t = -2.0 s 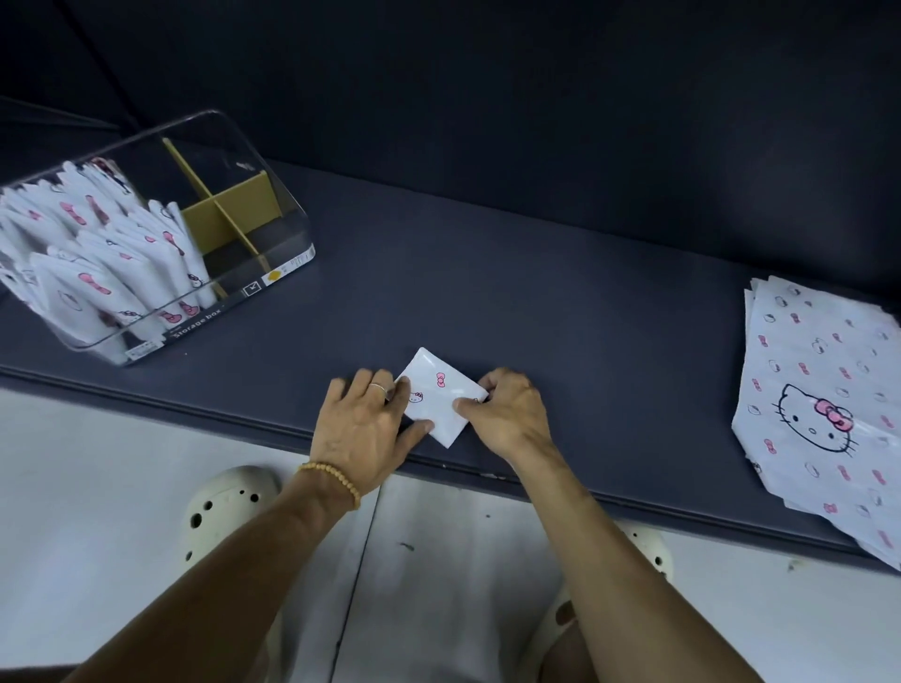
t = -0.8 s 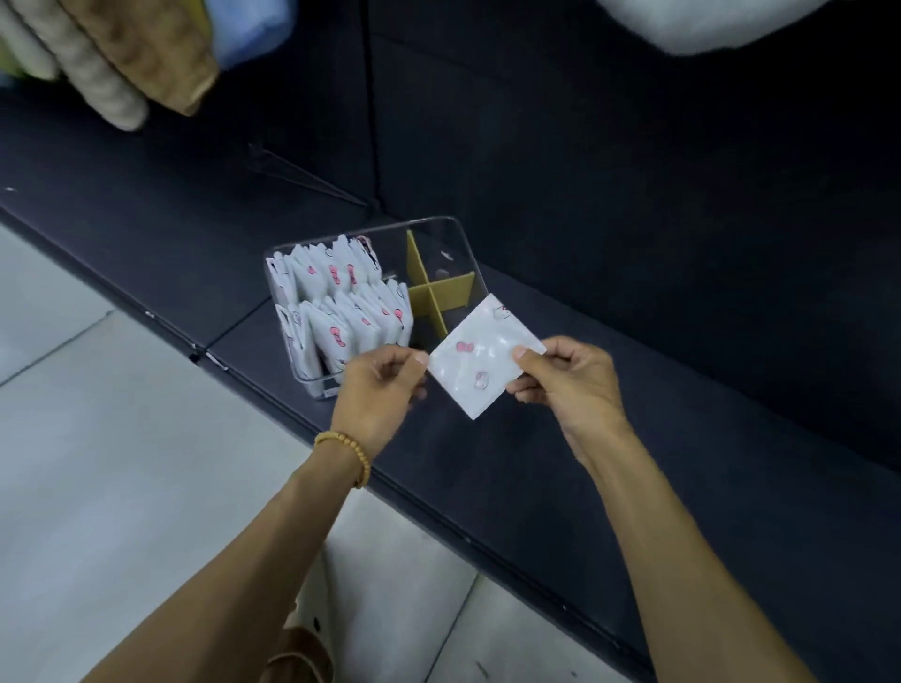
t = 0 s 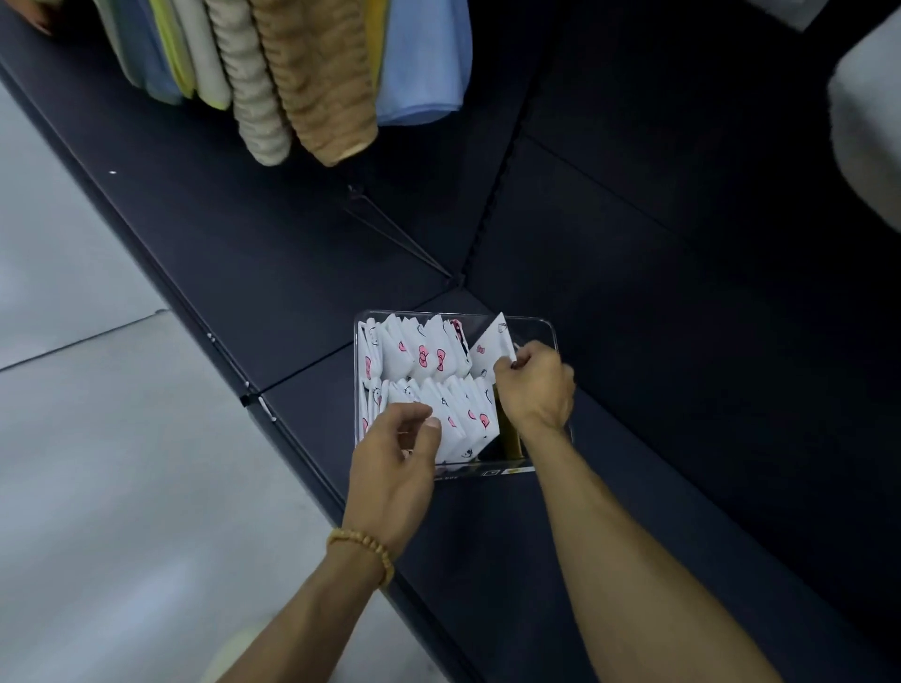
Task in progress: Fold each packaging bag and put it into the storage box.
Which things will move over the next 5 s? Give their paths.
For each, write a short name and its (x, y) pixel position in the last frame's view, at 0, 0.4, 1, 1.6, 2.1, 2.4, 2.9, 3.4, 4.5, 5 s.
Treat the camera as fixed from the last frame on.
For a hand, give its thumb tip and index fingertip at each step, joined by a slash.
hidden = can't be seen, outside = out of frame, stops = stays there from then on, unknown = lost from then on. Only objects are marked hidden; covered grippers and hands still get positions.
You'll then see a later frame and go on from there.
white Hello Kitty packaging bag: (493, 348) (487, 353) (517, 382) hidden hidden hidden hidden hidden hidden hidden
left hand: (430, 415)/(434, 408) (424, 426)/(427, 421) (593, 638)/(598, 630) outside outside outside outside outside outside outside
right hand: (509, 358)/(509, 366) (510, 354)/(512, 365) (774, 625)/(772, 612) outside outside outside outside outside outside outside

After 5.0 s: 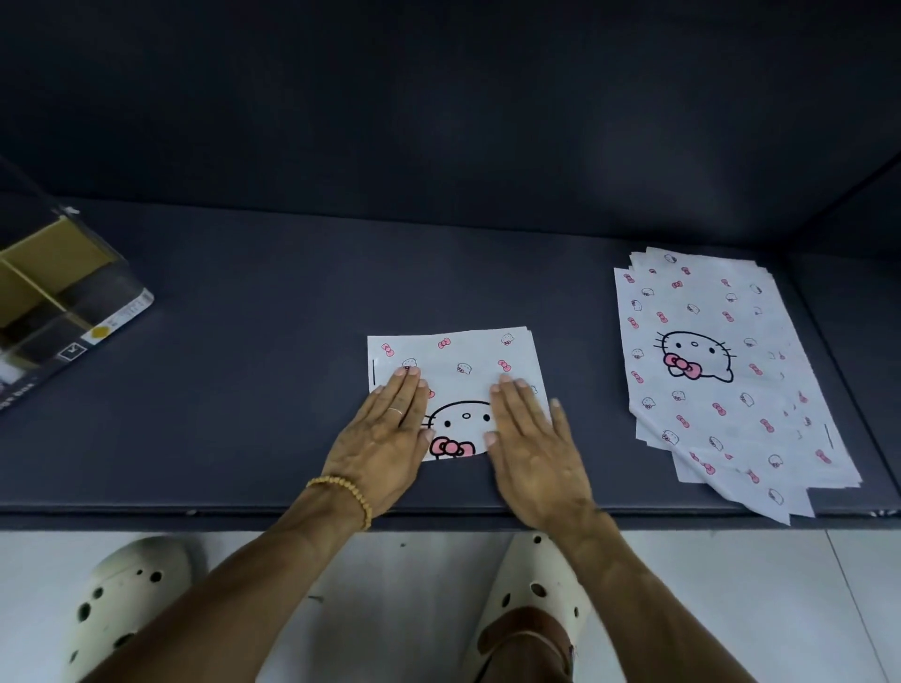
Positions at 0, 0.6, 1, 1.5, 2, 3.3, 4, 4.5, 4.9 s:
white Hello Kitty packaging bag: (455, 394) (464, 392) (464, 389) (451, 406) (455, 406) (453, 404) (428, 419) stops
left hand: (427, 420)/(420, 367) (419, 429)/(457, 397) (423, 434)/(442, 394) (382, 394)/(390, 401) (381, 384)/(375, 368) (394, 436)/(384, 403) (387, 444)/(365, 478) (398, 449)/(394, 446) (394, 445)/(413, 369)
right hand: (494, 432)/(497, 390) (538, 413)/(547, 430) (555, 416)/(556, 432) (503, 407)/(509, 417) (517, 393)/(527, 417) (471, 469)/(470, 437) (441, 462)/(435, 452) (457, 426)/(458, 445) (460, 426)/(458, 437)

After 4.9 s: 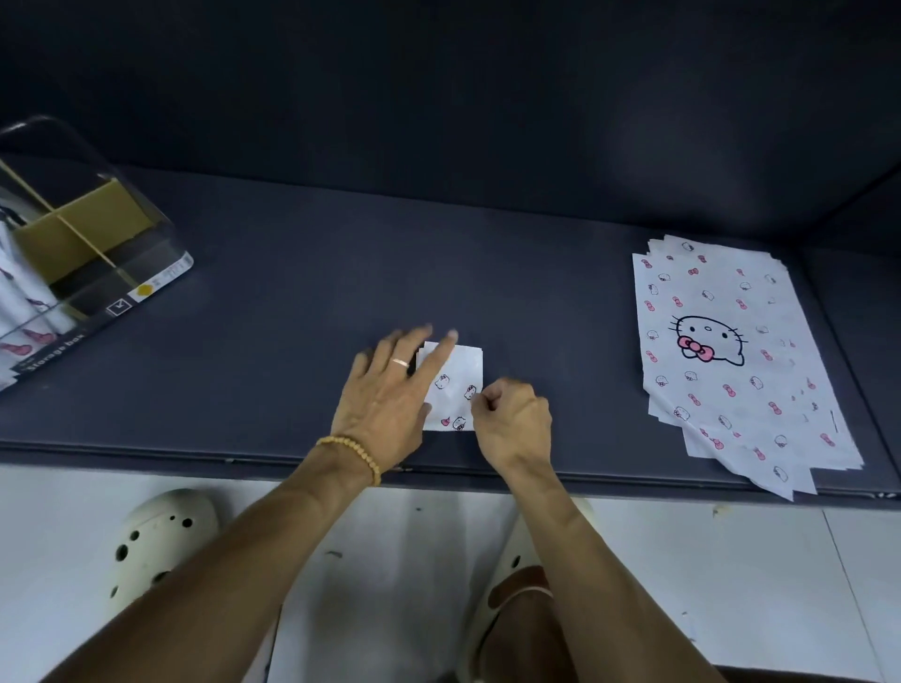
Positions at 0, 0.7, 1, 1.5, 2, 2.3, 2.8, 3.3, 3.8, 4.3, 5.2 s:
white Hello Kitty packaging bag: (450, 387) (466, 383) (468, 386) (463, 388) (393, 356) (285, 315) (33, 156) outside outside stops
left hand: (419, 408)/(441, 336) (436, 397)/(443, 366) (437, 395)/(443, 361) (439, 380)/(437, 364) (368, 346)/(372, 350) (239, 313)/(254, 331) outside outside outside outside (549, 369)/(553, 361)
right hand: (482, 393)/(479, 404) (453, 436)/(471, 388) (505, 424)/(517, 395) (493, 388)/(490, 383) (410, 332)/(410, 349) (306, 302)/(296, 309) (46, 143)/(43, 155) outside outside (81, 190)/(81, 184) (761, 424)/(765, 418)

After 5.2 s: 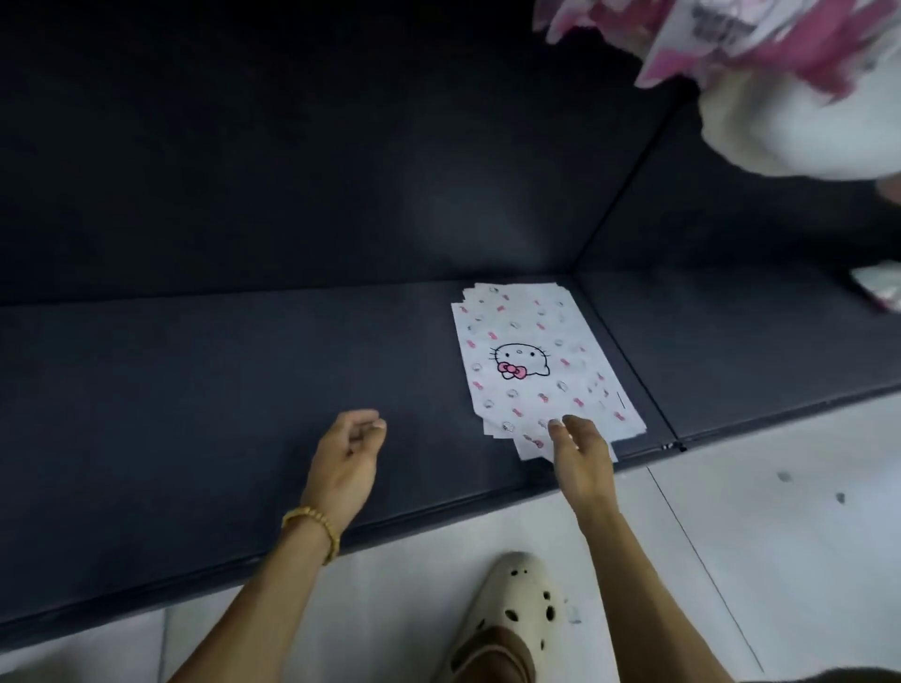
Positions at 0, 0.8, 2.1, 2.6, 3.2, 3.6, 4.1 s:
white Hello Kitty packaging bag: (532, 369) (459, 373) (221, 448) (223, 478) (210, 485) (207, 491) (202, 493)
left hand: (378, 422)/(382, 414) (419, 408)/(406, 392) (218, 542)/(184, 468) (154, 490)/(148, 482) (109, 523)/(80, 489) (105, 555)/(87, 490) (163, 560)/(168, 512)
right hand: (554, 421)/(563, 415) (493, 412)/(482, 420) (270, 477)/(297, 489) (305, 454)/(306, 470) (290, 439)/(298, 454) (277, 438)/(292, 449) (273, 440)/(298, 432)

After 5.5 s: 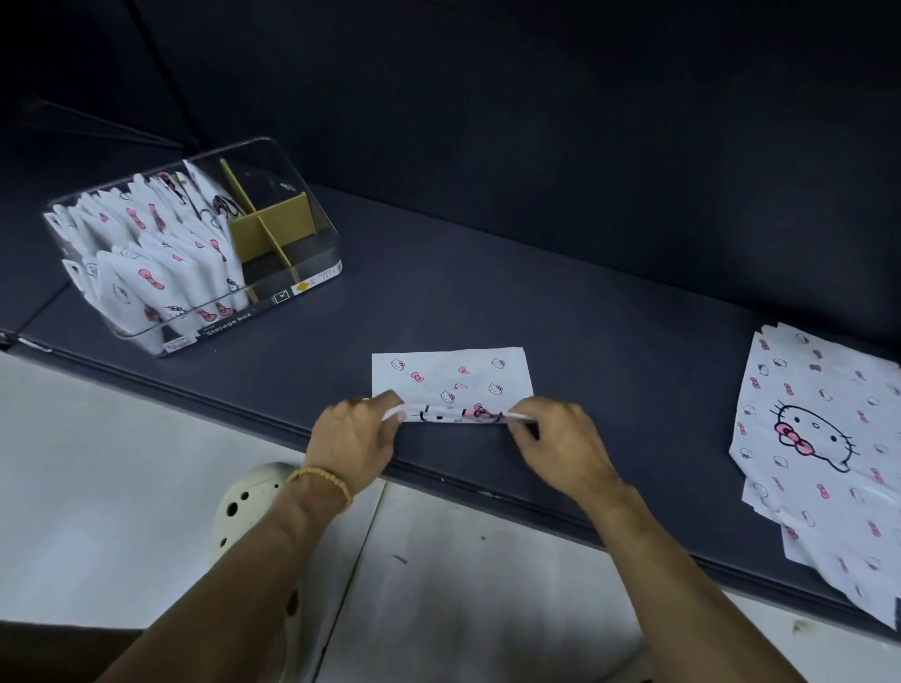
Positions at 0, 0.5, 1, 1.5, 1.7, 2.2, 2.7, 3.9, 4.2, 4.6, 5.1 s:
white Hello Kitty packaging bag: (452, 387) (451, 383) (444, 383) (450, 380) (446, 382) (450, 394) (456, 393) (459, 392) (481, 390) (486, 399) (487, 396)
left hand: (393, 412)/(394, 406) (384, 366)/(371, 374) (378, 400)/(404, 369) (404, 396)/(399, 370) (405, 394)/(403, 366) (420, 460)/(396, 417) (418, 426)/(412, 441) (443, 396)/(453, 360) (460, 402)/(461, 370) (467, 385)/(497, 352) (464, 394)/(471, 353)
right hand: (518, 423)/(511, 428) (513, 363)/(522, 371) (509, 351)/(520, 356) (431, 398)/(428, 361) (485, 394)/(487, 353) (472, 436)/(470, 405) (457, 433)/(453, 421) (492, 384)/(487, 387) (507, 377)/(514, 363) (485, 418)/(497, 372) (526, 410)/(533, 382)

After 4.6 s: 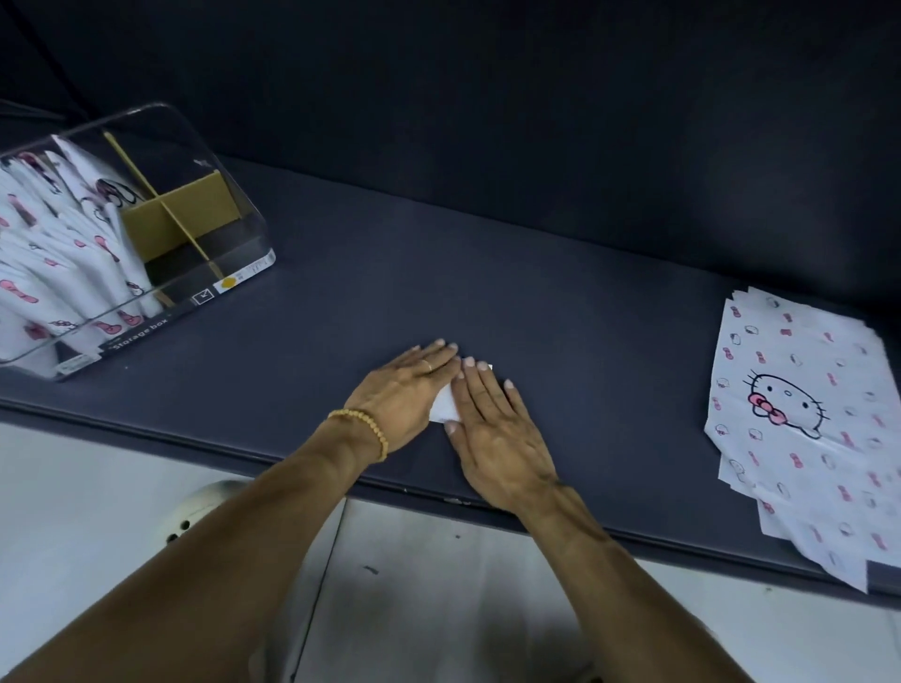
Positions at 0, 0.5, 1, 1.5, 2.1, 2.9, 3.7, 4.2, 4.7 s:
white Hello Kitty packaging bag: (450, 397) (451, 394) (445, 387) (352, 324) (108, 119) (66, 133) (80, 162) (80, 162) hidden
left hand: (429, 383)/(460, 343) (425, 393)/(431, 346) (430, 377)/(417, 332) (323, 330)/(329, 330) (1, 282)/(11, 276) (4, 283)/(17, 276) (44, 292)/(52, 284) (229, 333)/(237, 323) (597, 397)/(599, 388)
right hand: (451, 418)/(461, 365) (494, 406)/(501, 373) (468, 392)/(474, 406) (381, 318)/(374, 324) (148, 121)/(161, 148) (94, 159)/(112, 176) (128, 159)/(121, 162) (413, 268)/(412, 257) (822, 475)/(807, 469)

